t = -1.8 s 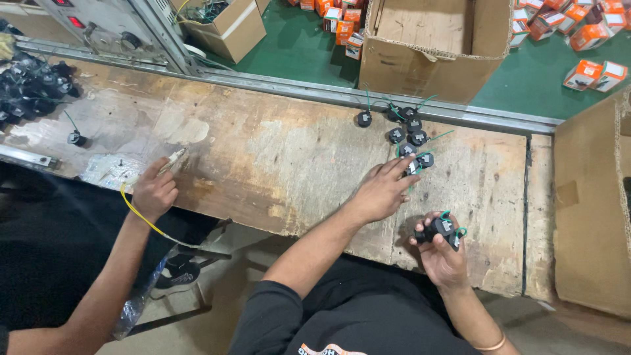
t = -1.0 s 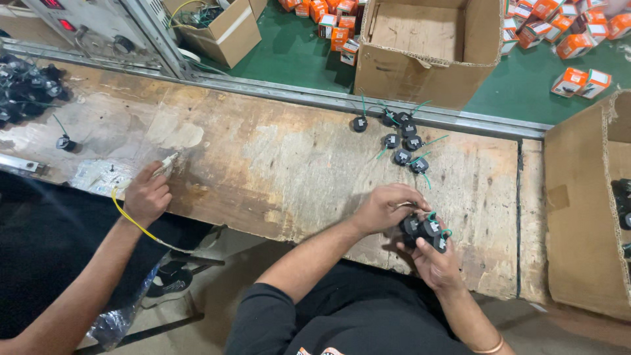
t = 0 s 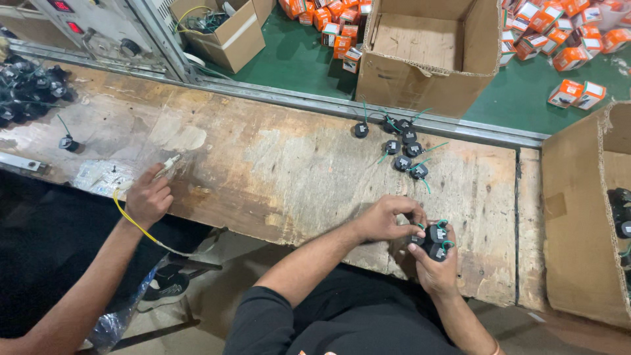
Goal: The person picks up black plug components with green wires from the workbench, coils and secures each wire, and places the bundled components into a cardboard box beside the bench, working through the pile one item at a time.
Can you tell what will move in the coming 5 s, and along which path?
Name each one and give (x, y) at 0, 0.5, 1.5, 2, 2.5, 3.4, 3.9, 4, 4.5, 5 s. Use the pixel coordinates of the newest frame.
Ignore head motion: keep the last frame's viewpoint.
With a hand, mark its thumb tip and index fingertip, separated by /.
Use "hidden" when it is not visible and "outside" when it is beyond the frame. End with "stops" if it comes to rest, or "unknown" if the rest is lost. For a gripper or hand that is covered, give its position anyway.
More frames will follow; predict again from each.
bunch of black plug components with green wires: (436, 241) (440, 237) (433, 233) (434, 233) (434, 233) (438, 234) (444, 234) (444, 233) (427, 236) (420, 238)
black plug component with green wire: (391, 147) (391, 147) (392, 147) (380, 158) (369, 169) (417, 234) (419, 231) (420, 230) hidden hidden
black plug component with green wire: (401, 164) (401, 164) (401, 164) (401, 164) (401, 164) (401, 164) (401, 164) (401, 164) (401, 164) (384, 173)
left hand: (422, 234)/(420, 222) (388, 174)/(380, 146) (384, 167)/(396, 148) (387, 169)/(391, 144) (378, 169)/(371, 164) (424, 224)/(428, 217) (427, 226)/(418, 217) (426, 222)/(418, 213) (394, 180)/(392, 150) (388, 180)/(387, 172)
right hand: (412, 247)/(432, 225) (438, 247)/(444, 222) (437, 241)/(436, 220) (439, 240)/(437, 218) (440, 242)/(438, 220) (425, 244)/(439, 220) (422, 242)/(446, 221) (426, 241)/(447, 219) (419, 249)/(433, 222) (412, 247)/(424, 221)

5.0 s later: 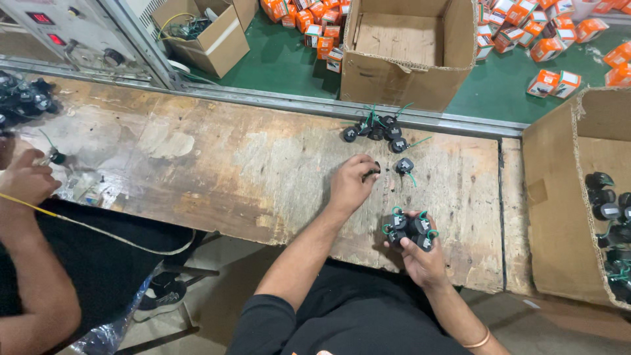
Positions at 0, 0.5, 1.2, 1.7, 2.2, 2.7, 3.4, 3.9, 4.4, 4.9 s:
bunch of black plug components with green wires: (410, 231) (409, 225) (416, 230) (415, 230) (421, 222) (422, 227) outside hidden hidden hidden
black plug component with green wire: (372, 170) (395, 217) (412, 227) (403, 228) hidden hidden hidden hidden hidden hidden
black plug component with green wire: hidden hidden hidden hidden hidden hidden (336, 143) (336, 143) (336, 143) (354, 151)
left hand: (377, 176)/(375, 168) (392, 205)/(394, 199) (411, 216)/(417, 211) (413, 221)/(404, 213) (405, 199)/(399, 193) (393, 186)/(390, 179) (381, 180)/(380, 166) (377, 179)/(376, 165) (370, 171)/(366, 156) (354, 161)/(357, 153)
right hand: (403, 241)/(414, 214) (407, 237)/(418, 201) (411, 236)/(420, 207) (400, 237)/(418, 206) (420, 231)/(429, 200) (425, 230)/(428, 206) outside (606, 176)/(604, 155) (482, 251)/(475, 232) (385, 251)/(380, 239)

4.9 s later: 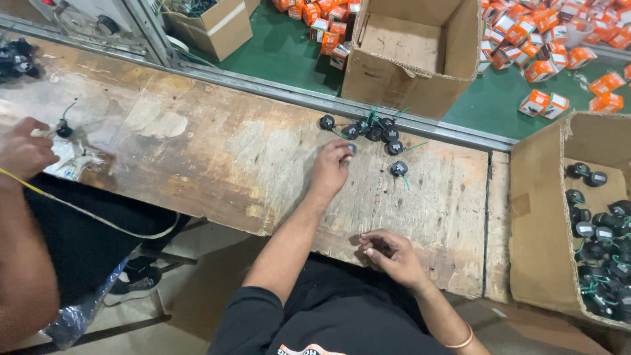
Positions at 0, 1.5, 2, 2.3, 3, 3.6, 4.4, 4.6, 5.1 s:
black plug component with green wire: (349, 150) (389, 229) (406, 236) (395, 239) (395, 238) (399, 234) (403, 236) (408, 239) (400, 236)
black plug component with green wire: hidden (130, 131) (130, 131) (130, 131) (315, 127) (317, 144) (353, 187) (364, 199) (393, 233)
black plug component with green wire: (327, 122) (327, 122) (327, 122) (328, 126) (331, 140) stops
left hand: (347, 160)/(351, 152) (398, 226)/(394, 213) (347, 149)/(348, 128) (334, 149)/(336, 133) (321, 147)/(321, 134) (332, 139)/(332, 134) (400, 222)/(415, 222) (406, 230)/(416, 226) (406, 230)/(404, 218)
right hand: (370, 251)/(366, 239) (387, 237)/(396, 221) (389, 238)/(403, 219) (383, 241)/(384, 230) (384, 238)/(384, 230) (386, 237)/(391, 220) (390, 236)/(393, 227) (394, 235)/(395, 226) (386, 237)/(392, 222)

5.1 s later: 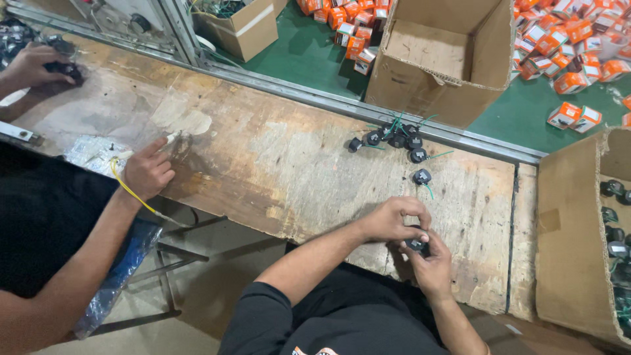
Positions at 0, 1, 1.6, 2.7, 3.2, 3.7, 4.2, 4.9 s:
black plug component with green wire: (418, 246) (427, 240) (421, 243) (413, 257) (417, 257) (437, 249) stops
black plug component with green wire: (355, 144) (383, 172) (419, 236) hidden hidden hidden hidden hidden
black plug component with green wire: (372, 138) (372, 138) (372, 138) (372, 138) (368, 151) (416, 225) (429, 237) hidden
black plug component with green wire: hidden (98, 108) (98, 108) (98, 108) (98, 108) (98, 108) (98, 108) (365, 157)
left hand: (425, 239)/(424, 227) (378, 167)/(382, 162) (416, 226)/(422, 224) (381, 163)/(375, 143) (377, 153)/(371, 142) (416, 210)/(421, 205) (424, 230)/(434, 230) (371, 149)/(360, 139)
right hand: (403, 246)/(410, 230) (409, 240)/(420, 222) (406, 242)/(416, 225) (388, 254)/(397, 248) (392, 253)/(400, 248) (417, 241)/(427, 222) (416, 242)/(424, 230) (417, 249)/(427, 230)

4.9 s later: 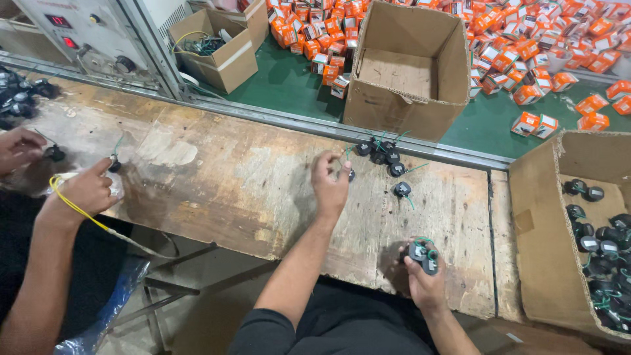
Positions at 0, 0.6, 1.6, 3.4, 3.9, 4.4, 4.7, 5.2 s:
black plug component with green wire: (348, 175) (379, 202) (405, 256) hidden hidden hidden hidden hidden
left hand: (353, 167)/(342, 158) (384, 197)/(384, 188) (410, 246)/(404, 232) (396, 204)/(397, 195) (397, 204)/(398, 197) (385, 190)/(384, 179) (378, 176)/(367, 153) (379, 164)/(369, 140)
right hand: (407, 260)/(414, 241) (439, 254)/(427, 235) (415, 258)/(422, 237) unknown

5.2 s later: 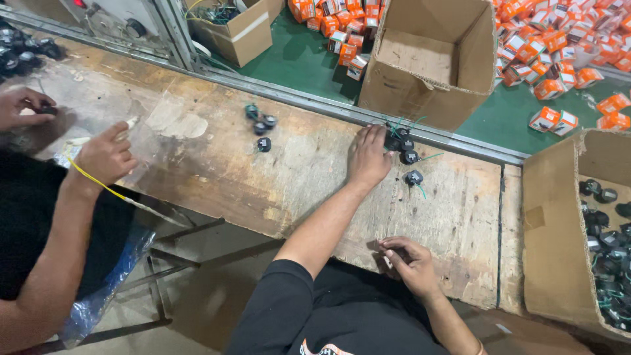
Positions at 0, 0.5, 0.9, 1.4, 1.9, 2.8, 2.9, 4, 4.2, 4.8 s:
black plug component with green wire: (376, 145) (379, 155) (377, 155) (416, 224) (424, 236) (400, 241) (398, 242) (403, 228) (404, 229) (407, 237)
black plug component with green wire: hidden (392, 153) (392, 153) (392, 153) (392, 153) (392, 153) (390, 155) (409, 226) (406, 226) (409, 237)
left hand: (390, 151)/(383, 126) (382, 155)/(388, 148) (375, 142)/(370, 141) (428, 209)/(431, 206) (426, 226)/(430, 222) (383, 153)/(364, 128) (389, 157)/(370, 128) (415, 215)/(423, 214) (415, 216)/(421, 214) (413, 210)/(413, 203)
right hand: (388, 252)/(385, 247) (393, 251)/(390, 246) (396, 249)/(394, 242) (405, 242)/(428, 215) (410, 237)/(417, 219) (384, 243)/(396, 221) (382, 243)/(393, 221) (391, 231)/(400, 211) (393, 231)/(399, 214) (392, 240)/(406, 223)

